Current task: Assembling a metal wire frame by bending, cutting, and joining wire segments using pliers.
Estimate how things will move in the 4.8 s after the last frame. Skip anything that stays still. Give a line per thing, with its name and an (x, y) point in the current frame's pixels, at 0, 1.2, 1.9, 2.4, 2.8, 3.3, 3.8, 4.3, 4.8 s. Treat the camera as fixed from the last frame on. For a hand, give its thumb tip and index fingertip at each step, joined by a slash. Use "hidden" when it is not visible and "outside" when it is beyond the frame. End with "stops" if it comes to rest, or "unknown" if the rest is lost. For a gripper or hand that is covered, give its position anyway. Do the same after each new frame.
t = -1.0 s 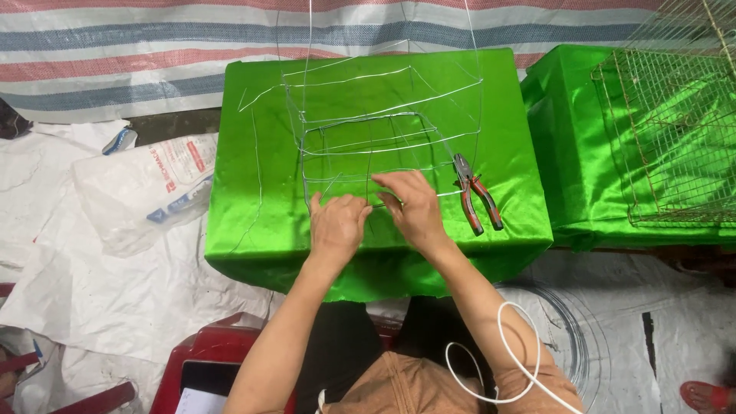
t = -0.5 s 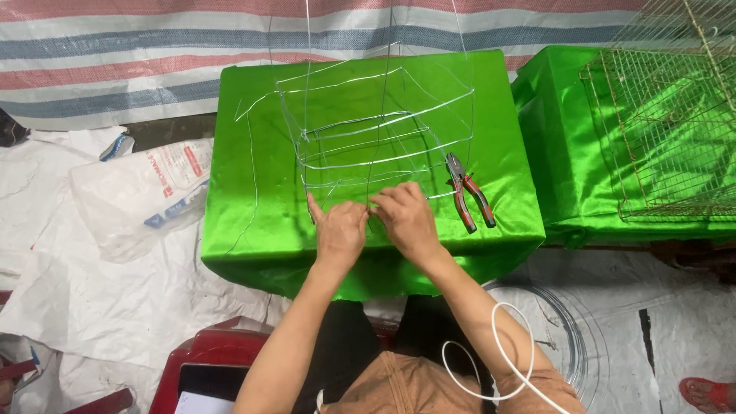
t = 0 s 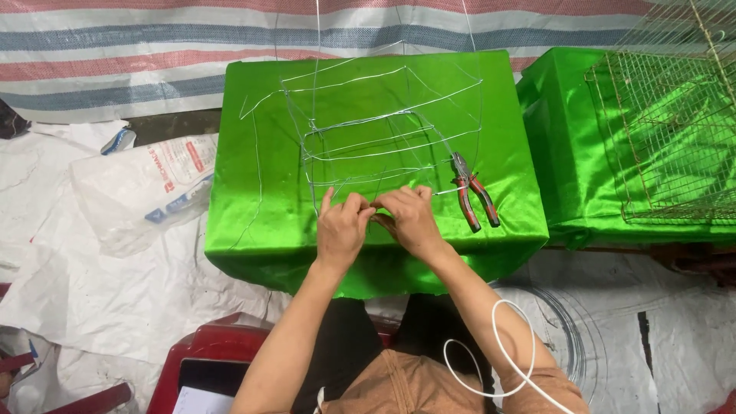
long wire strand: (384, 103) (459, 102) (410, 96) (407, 87) (399, 88) (396, 89) (382, 105) (433, 90) (482, 105)
left hand: (373, 208)/(365, 209) (311, 177)/(319, 170) (343, 206)/(338, 189) (380, 212)/(373, 197) (384, 208)/(372, 209) (386, 207)/(375, 217) (390, 213)/(380, 222) (395, 222)/(384, 230) (398, 226)/(389, 234)
right hand: (372, 217)/(373, 207) (375, 224)/(372, 216) (385, 219)/(375, 214) (386, 217)/(379, 218) (386, 219)/(383, 210) (384, 215)/(394, 210) (401, 217)/(395, 216) (391, 202)/(396, 204) (380, 216)/(382, 213)

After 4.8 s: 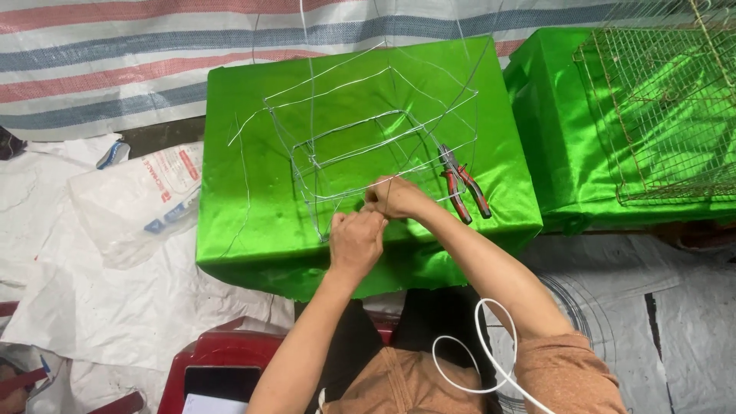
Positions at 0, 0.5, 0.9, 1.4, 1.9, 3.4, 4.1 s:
long wire strand: (462, 92) (422, 110) (148, 158) (164, 154) (295, 143) (388, 118) (328, 112)
left hand: (385, 222)/(377, 230) (379, 213)/(371, 222) (385, 218)/(378, 224) (384, 227)/(389, 218) (388, 221)/(394, 221) (392, 210)/(389, 215) (394, 213)/(398, 210)
right hand: (368, 212)/(371, 209) (376, 194)/(383, 194) (377, 201)/(379, 196) (381, 212)/(381, 210) (393, 225)/(393, 226) (390, 225)/(402, 225) (449, 198)/(470, 186)

